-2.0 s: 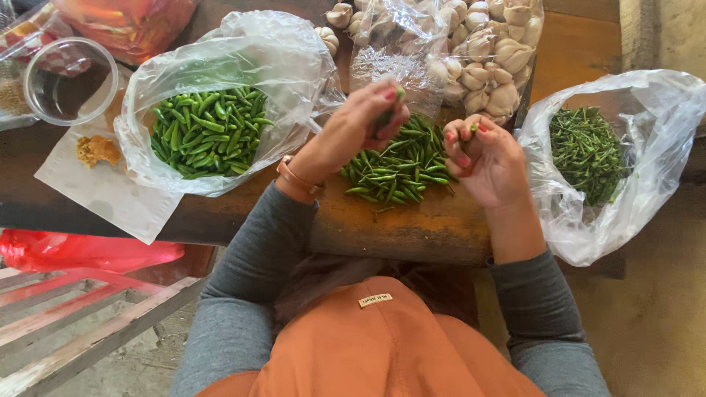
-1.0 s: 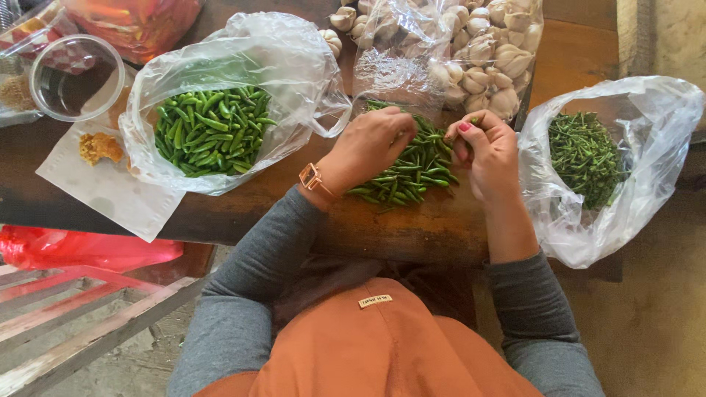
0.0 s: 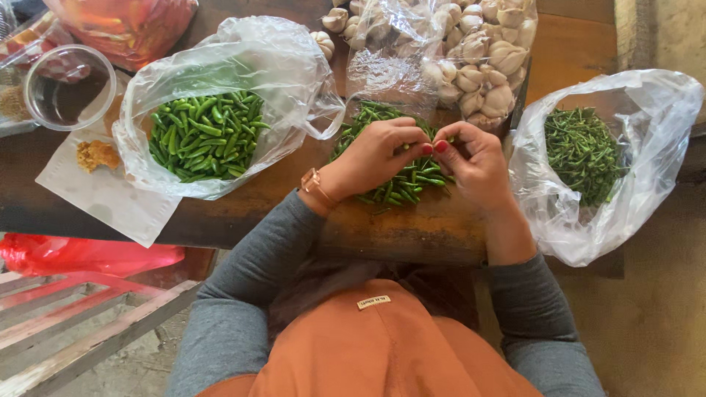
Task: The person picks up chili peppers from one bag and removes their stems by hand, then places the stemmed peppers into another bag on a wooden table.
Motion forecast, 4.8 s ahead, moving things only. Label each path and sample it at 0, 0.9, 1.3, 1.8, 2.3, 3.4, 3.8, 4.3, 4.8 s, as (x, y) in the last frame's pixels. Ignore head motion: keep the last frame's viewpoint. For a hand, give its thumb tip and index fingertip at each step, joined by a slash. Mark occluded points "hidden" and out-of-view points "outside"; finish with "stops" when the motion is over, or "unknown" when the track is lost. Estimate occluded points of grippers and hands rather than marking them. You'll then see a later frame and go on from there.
handful of green chili peppers: (404, 147) (395, 134) (407, 147) hidden hidden hidden hidden hidden hidden
left hand: (427, 149)/(426, 145) (400, 121)/(421, 106) (425, 144)/(428, 138) (354, 95)/(356, 114) (259, 87)/(260, 81) (433, 144)/(433, 139) (438, 143)/(442, 141) (428, 107)/(438, 102) (434, 145)/(436, 131)
right hand: (439, 143)/(438, 141) (458, 140)/(462, 134) (442, 152)/(443, 147) (484, 116)/(483, 116) (486, 120)/(480, 114) (445, 148)/(451, 139) (452, 144)/(456, 140) (490, 116)/(485, 113) (449, 135)/(457, 130)

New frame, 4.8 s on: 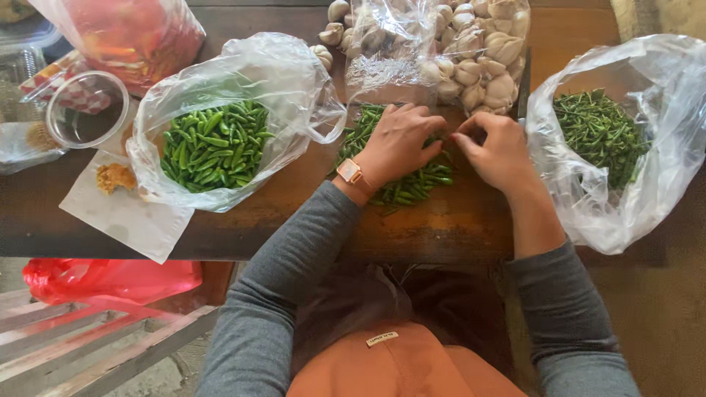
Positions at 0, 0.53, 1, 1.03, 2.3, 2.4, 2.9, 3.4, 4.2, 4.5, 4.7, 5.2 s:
handful of green chili peppers: hidden hidden (414, 106) (410, 103) (407, 94) (402, 94) hidden hidden (442, 89) (411, 100) (403, 95) (404, 95)
left hand: (441, 145)/(442, 131) (445, 130)/(447, 123) (415, 83)/(420, 94) (413, 83)/(419, 92) (411, 68)/(415, 88) (401, 70)/(414, 80) (425, 90)/(422, 103) (464, 148)/(459, 133) (441, 100)/(446, 110) (413, 67)/(418, 88) (423, 80)/(428, 95) (423, 111)/(421, 115)
right hand: (456, 133)/(464, 128) (458, 130)/(460, 124) (492, 123)/(481, 116) (493, 118)/(481, 116) (469, 118)/(467, 123) (469, 133)/(465, 129) (451, 151)/(458, 141) (468, 120)/(464, 106) (497, 107)/(489, 97) (454, 114)/(453, 107) (445, 118)/(441, 113) (426, 131)/(428, 121)

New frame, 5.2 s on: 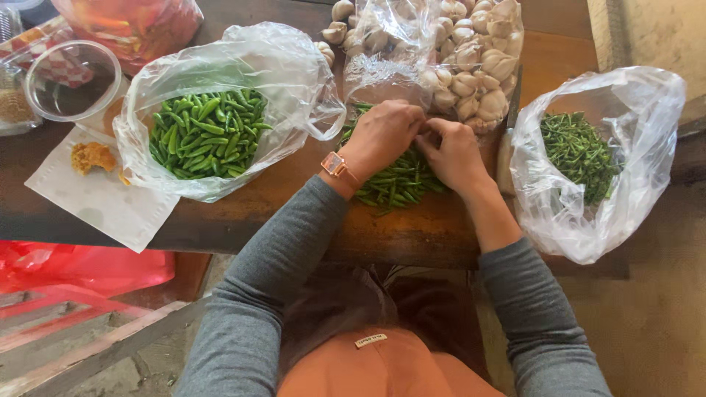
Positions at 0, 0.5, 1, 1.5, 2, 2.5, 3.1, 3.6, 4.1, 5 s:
handful of green chili peppers: (403, 104) (404, 104) (406, 104) (384, 92) (398, 109) (401, 102) (404, 92) (406, 103) (402, 113) (403, 116)
left hand: (418, 121)/(416, 125) (410, 140)/(412, 136) (428, 101)/(428, 103) (385, 60)/(398, 71) (411, 107)/(399, 109) (402, 118)/(395, 111) (407, 82)/(406, 94) (415, 85)/(422, 101) (417, 92)/(421, 112) (399, 119)/(401, 127)
right hand: (419, 141)/(421, 131) (423, 144)/(426, 138) (454, 117)/(448, 117) (513, 111)/(493, 116) (447, 130)/(460, 127) (487, 128)/(477, 115) (476, 198)/(488, 201) (465, 186)/(469, 175) (520, 172)/(516, 158) (404, 128)/(399, 117)

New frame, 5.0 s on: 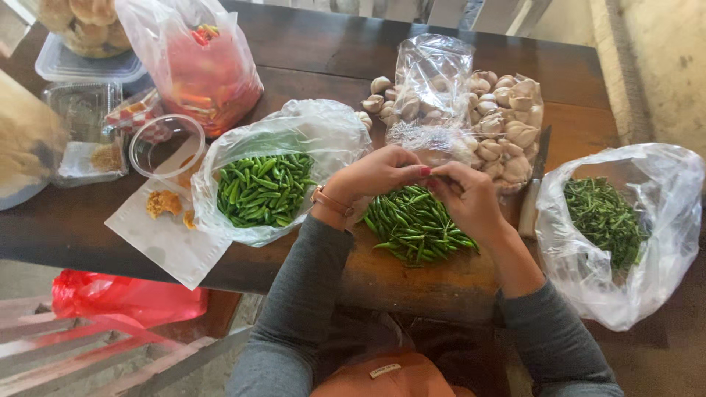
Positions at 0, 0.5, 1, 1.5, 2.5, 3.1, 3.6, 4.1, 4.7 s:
handful of green chili peppers: (430, 169) (431, 171) (416, 153) (436, 175) (411, 141) (428, 165) (438, 178) stops
left hand: (426, 171)/(427, 177) (441, 149)/(448, 161) (425, 134)/(429, 146) (453, 174)/(454, 167) (410, 109)/(419, 131) (452, 160)/(448, 173) (459, 185)/(458, 179) (462, 184)/(463, 183) (453, 192)/(456, 181)
right hand: (431, 179)/(426, 170) (467, 147)/(469, 147) (476, 175)/(473, 176) (454, 193)/(460, 190) (515, 158)/(506, 160) (449, 203)/(453, 199) (465, 185)/(464, 187) (474, 180)/(467, 185) (466, 185)/(461, 187)

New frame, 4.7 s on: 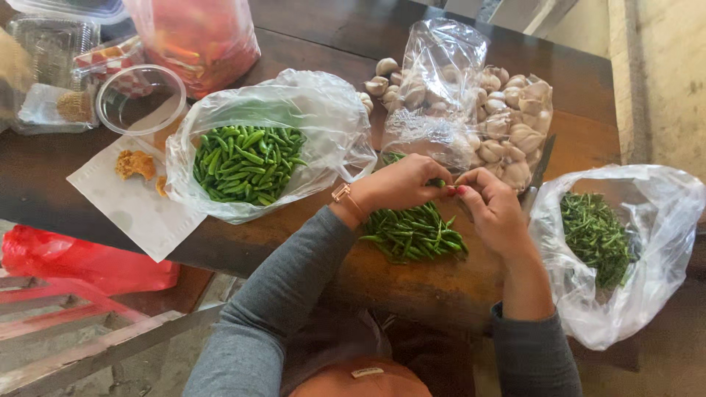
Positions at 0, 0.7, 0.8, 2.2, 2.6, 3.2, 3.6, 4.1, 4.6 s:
handful of green chili peppers: (436, 182) (309, 152) (261, 143) hidden hidden hidden hidden hidden hidden
handful of green chili peppers: hidden hidden hidden (443, 191) (438, 177) (432, 171) (438, 188) (402, 168) (414, 192)
left hand: (448, 197)/(452, 186) (322, 155)/(315, 156) (268, 145)/(254, 145) (437, 191)/(445, 184) (436, 183)/(442, 179) (430, 174)/(434, 171) (436, 196)/(446, 191) (407, 148)/(422, 150) (432, 200)/(423, 192)
right hand: (462, 190)/(456, 192) (608, 211)/(598, 208) (624, 216)/(616, 206) (454, 194)/(454, 190) (463, 192)/(461, 187) (448, 192)/(452, 187) (449, 185)/(458, 185) (426, 210)/(438, 209) (439, 206)/(441, 203)

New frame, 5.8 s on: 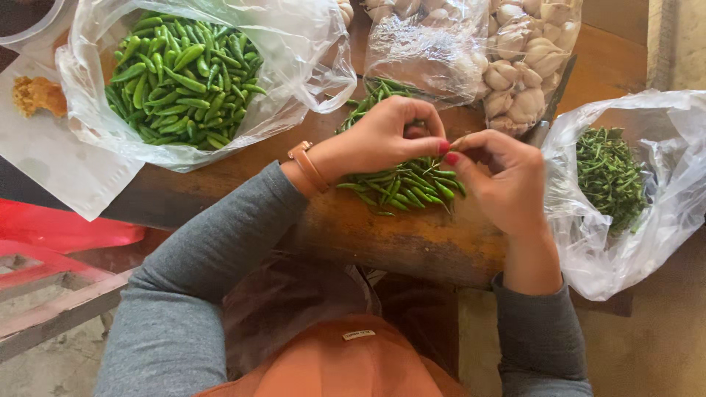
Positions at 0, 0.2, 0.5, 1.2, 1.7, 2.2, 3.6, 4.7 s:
handful of green chili peppers: (416, 127) (424, 138) (424, 140) (423, 143) (437, 151) (418, 118) (413, 129) (435, 126)
left hand: (444, 144)/(434, 144) (454, 156)/(455, 151) (451, 133)/(442, 144) (454, 155)/(446, 153) (458, 173)/(459, 163) (431, 85)/(438, 113) (441, 101)/(430, 116) (473, 133)/(466, 141)
right hand: (449, 159)/(456, 147) (468, 145)/(472, 145) (478, 141)/(484, 141) (463, 173)/(465, 160) (487, 154)/(484, 152) (453, 185)/(458, 168) (465, 184)/(464, 172) (470, 136)/(469, 132)

